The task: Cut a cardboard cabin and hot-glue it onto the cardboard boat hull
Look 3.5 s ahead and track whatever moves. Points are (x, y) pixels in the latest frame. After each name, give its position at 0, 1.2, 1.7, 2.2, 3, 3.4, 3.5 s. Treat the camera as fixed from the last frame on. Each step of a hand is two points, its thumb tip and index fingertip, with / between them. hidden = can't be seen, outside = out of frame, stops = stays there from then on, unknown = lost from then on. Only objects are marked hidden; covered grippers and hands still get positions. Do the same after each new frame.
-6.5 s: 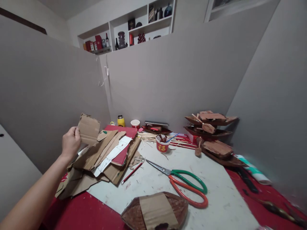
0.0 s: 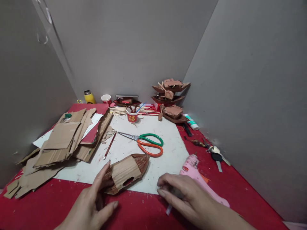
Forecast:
cardboard boat with unpainted cabin: (125, 173) (147, 165) (145, 165) (142, 166) (141, 169) (140, 164) (141, 164)
left hand: (114, 200)/(108, 164) (140, 172)/(132, 156) (142, 172)/(136, 159) (136, 172)/(135, 160) (137, 180)/(137, 164) (132, 174)/(134, 158) (131, 176)/(136, 158)
right hand: (161, 189)/(160, 193) (160, 175)/(162, 176) (158, 175)/(163, 181) (159, 175)/(160, 177) (160, 176)/(159, 179) (160, 177)/(153, 172) (159, 176)/(155, 177)

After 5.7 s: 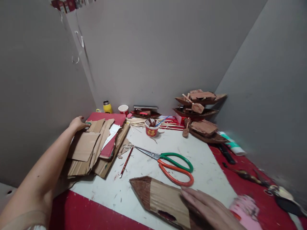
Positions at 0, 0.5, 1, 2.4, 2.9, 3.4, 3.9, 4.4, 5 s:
cardboard boat with unpainted cabin: hidden (167, 200) (168, 198) (166, 200) (166, 192) (161, 191) (130, 181) (131, 175) (133, 179)
clear plastic ruler: hidden hidden hidden (79, 142) (80, 151) stops

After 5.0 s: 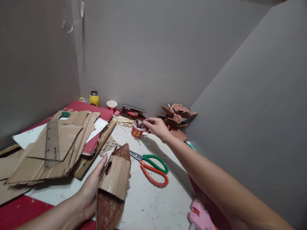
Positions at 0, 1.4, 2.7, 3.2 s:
cardboard boat with unpainted cabin: (116, 180) (118, 195) (119, 197) (118, 195)
blue paintbrush: (145, 124) (176, 185) (163, 198) (153, 210)
left hand: (110, 157)/(126, 169) (115, 163)/(130, 184) (119, 168)/(128, 171) (118, 166)/(130, 174)
right hand: (142, 121)/(141, 122) (197, 181)/(185, 182) (183, 198)/(171, 196) (177, 204)/(165, 205)

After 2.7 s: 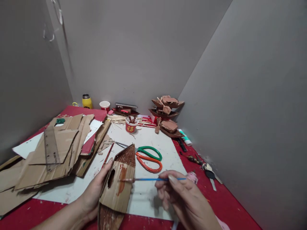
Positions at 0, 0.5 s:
blue paintbrush: (153, 180) (146, 191)
right hand: (167, 176)/(159, 177) (164, 182)/(155, 185)

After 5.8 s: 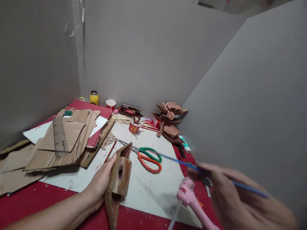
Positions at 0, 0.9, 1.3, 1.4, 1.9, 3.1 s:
cardboard boat with unpainted cabin: (120, 178) (119, 172) (119, 173) (119, 174) (120, 177) (119, 179)
blue paintbrush: (201, 170) (146, 117) (156, 119) (158, 121) (162, 159) hidden
right hand: (202, 159)/(196, 155) (145, 114)/(144, 114) (161, 114)/(159, 118) (163, 117)/(161, 122) (169, 156)/(162, 157) unknown

